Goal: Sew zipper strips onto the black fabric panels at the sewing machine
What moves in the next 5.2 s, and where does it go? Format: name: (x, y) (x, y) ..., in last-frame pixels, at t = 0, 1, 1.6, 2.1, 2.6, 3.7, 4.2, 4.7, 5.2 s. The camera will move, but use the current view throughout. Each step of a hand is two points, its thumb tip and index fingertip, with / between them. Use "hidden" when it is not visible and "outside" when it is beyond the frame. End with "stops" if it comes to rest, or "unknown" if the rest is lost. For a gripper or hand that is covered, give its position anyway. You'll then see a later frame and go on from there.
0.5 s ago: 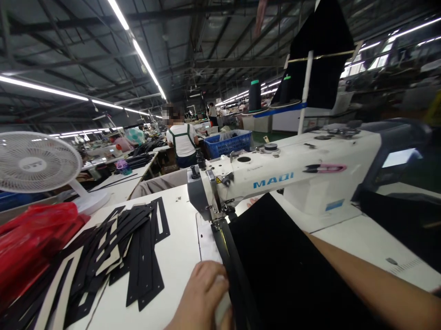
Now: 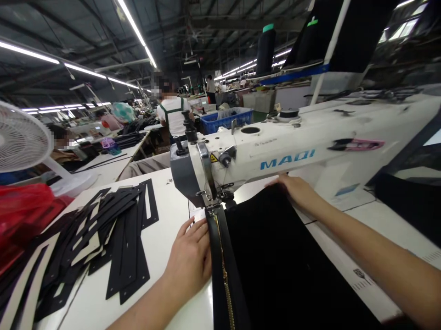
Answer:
black fabric panel with gold zipper and trim: (276, 266) (284, 271) (275, 256) (279, 252) (279, 249) (279, 254) (270, 227) (266, 216) (262, 215)
left hand: (211, 248)/(220, 241) (211, 251)/(225, 238) (212, 246)/(223, 233) (216, 277)/(233, 263) (212, 278)/(230, 266) (215, 266)/(226, 252) (210, 239)/(222, 230) (208, 251)/(224, 236) (209, 251)/(224, 240)

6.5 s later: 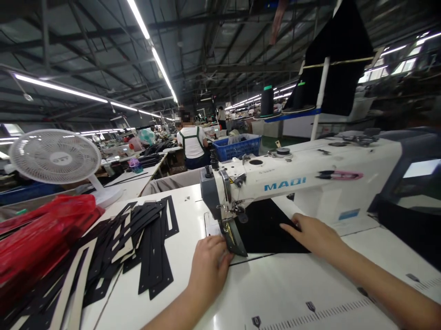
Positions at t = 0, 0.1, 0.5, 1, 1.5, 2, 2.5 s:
black fabric panel with gold zipper and trim: (262, 227) (262, 227) (268, 222) (266, 221) (264, 215) stops
left hand: (227, 253)/(234, 252) (231, 255)/(239, 257) (224, 255)/(232, 248) (228, 247)/(234, 248) (227, 239)/(229, 238) stops
right hand: (283, 221)/(292, 225) (286, 221)/(292, 226) (254, 246)/(245, 233) (241, 248)/(231, 241) (235, 235)/(227, 234) (234, 232)/(230, 239) (234, 232)/(230, 239)

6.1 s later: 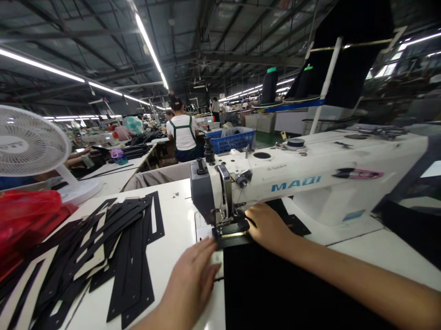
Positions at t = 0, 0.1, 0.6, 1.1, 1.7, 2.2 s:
black fabric panel with gold zipper and trim: (283, 284) (283, 293) (291, 302) (282, 290) (279, 284) (290, 290)
left hand: (220, 266)/(225, 246) (217, 252)/(221, 244) (220, 244)/(223, 247) (219, 241)/(220, 246) (218, 240)/(221, 243) (222, 258)/(214, 234)
right hand: (236, 226)/(235, 226) (235, 237)/(228, 235) (233, 243)/(220, 239) (232, 238)/(220, 238) (232, 238)/(221, 238) (235, 253)/(238, 224)

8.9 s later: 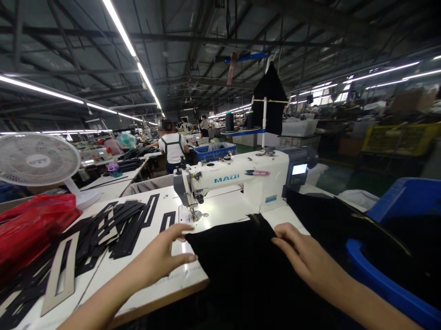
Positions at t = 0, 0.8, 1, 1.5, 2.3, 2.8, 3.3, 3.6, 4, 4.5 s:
black fabric panel with gold zipper: (248, 275) (234, 246) (237, 250) (251, 255) (241, 257) (240, 241) (237, 241) (237, 241) stops
left hand: (199, 256)/(199, 234) (245, 195)/(245, 203) (231, 192)/(234, 198) (218, 201)/(227, 206) (205, 251)/(206, 229) (214, 266)/(207, 222) (213, 272)/(205, 223) (211, 271)/(204, 223) (208, 270)/(205, 223) (198, 249)/(202, 251)
right hand: (274, 240)/(275, 247) (302, 234)/(295, 209) (287, 224)/(290, 233) (274, 222)/(267, 222) (251, 232)/(246, 228) (250, 209)/(252, 212) (258, 220)/(259, 217) (207, 228)/(205, 217) (221, 219)/(220, 205) (208, 235)/(207, 219)

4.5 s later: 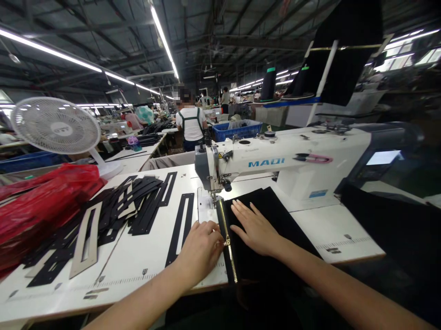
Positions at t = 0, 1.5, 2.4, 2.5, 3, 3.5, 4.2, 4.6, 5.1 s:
black fabric panel with gold zipper: (265, 240) (266, 253) (266, 238) (264, 234) (267, 231) (266, 230) (258, 221) stops
black slotted zipper trim strip: (181, 226) (204, 248) (223, 260) (223, 257) (205, 249) (216, 252) (226, 242) (225, 242) (207, 237)
left hand: (220, 243)/(224, 246) (182, 226)/(192, 223) (211, 223)/(220, 220) (211, 223)/(219, 219) (211, 223)/(220, 213) (210, 222)/(223, 214) (215, 215)/(221, 209) stops
right hand: (231, 226)/(229, 207) (227, 232)/(220, 218) (229, 229)/(218, 215) (227, 226)/(217, 211) (225, 227)/(217, 207) (225, 232)/(217, 212) (225, 226)/(213, 210) (224, 220)/(215, 206) (221, 215)/(216, 197)

